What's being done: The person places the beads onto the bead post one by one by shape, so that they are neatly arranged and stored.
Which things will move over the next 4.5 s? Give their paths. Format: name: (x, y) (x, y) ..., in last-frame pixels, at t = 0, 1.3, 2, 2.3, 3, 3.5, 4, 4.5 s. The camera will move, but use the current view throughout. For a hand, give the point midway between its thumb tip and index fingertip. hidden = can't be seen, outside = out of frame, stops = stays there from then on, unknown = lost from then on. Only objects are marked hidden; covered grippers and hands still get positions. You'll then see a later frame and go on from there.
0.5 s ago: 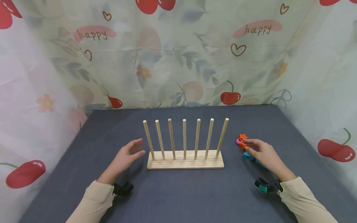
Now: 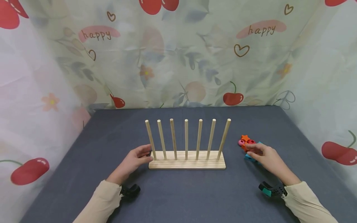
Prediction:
light blue semicircular bead: (249, 157) (250, 156) (251, 156) (249, 155) (247, 135) (234, 114) (188, 110) (175, 117)
left hand: (154, 149) (157, 159) stops
right hand: (243, 149) (241, 156) (242, 156) (241, 154) (237, 134) (226, 115) (183, 111) (170, 117)

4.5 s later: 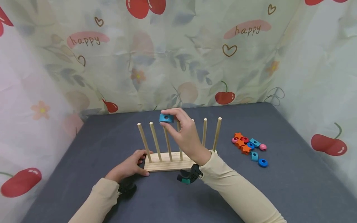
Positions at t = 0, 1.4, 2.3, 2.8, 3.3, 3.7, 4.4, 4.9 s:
light blue semicircular bead: (166, 118) (168, 139) (171, 157) stops
right hand: (162, 119) (166, 138) (170, 153) stops

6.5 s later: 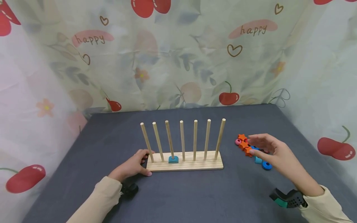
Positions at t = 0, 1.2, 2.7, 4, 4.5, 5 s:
light blue semicircular bead: (258, 160) (258, 160) (260, 153) (240, 115) (219, 103) (190, 110)
right hand: (246, 144) (256, 155) (256, 152) (238, 114) (220, 103) (191, 109)

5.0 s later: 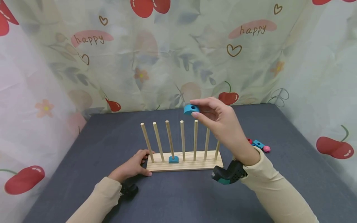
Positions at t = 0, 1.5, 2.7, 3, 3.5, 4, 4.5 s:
light blue semicircular bead: (191, 110) (167, 124) (173, 156) stops
right hand: (192, 109) (167, 122) (174, 152) (174, 154) (175, 155) (176, 156) (185, 165)

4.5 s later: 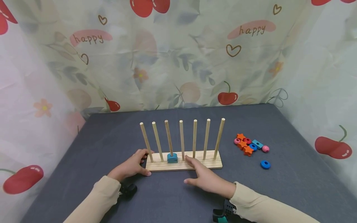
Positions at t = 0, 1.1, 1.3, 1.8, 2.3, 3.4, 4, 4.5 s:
light blue semicircular bead: (257, 144) (257, 144) (257, 144) (257, 144) (257, 143) (257, 131) (241, 123) (236, 119)
right hand: (185, 165) (254, 136) (258, 137) (255, 143) (253, 143) (251, 131) (239, 123) (234, 117)

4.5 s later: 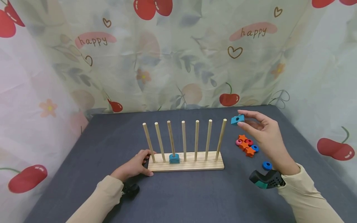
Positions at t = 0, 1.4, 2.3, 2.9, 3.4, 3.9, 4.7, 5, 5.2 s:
light blue semicircular bead: (238, 120) (189, 113) (170, 120) (171, 135) (173, 152) stops
right hand: (236, 117) (188, 113) (169, 120) (171, 134) (173, 150) (174, 155) stops

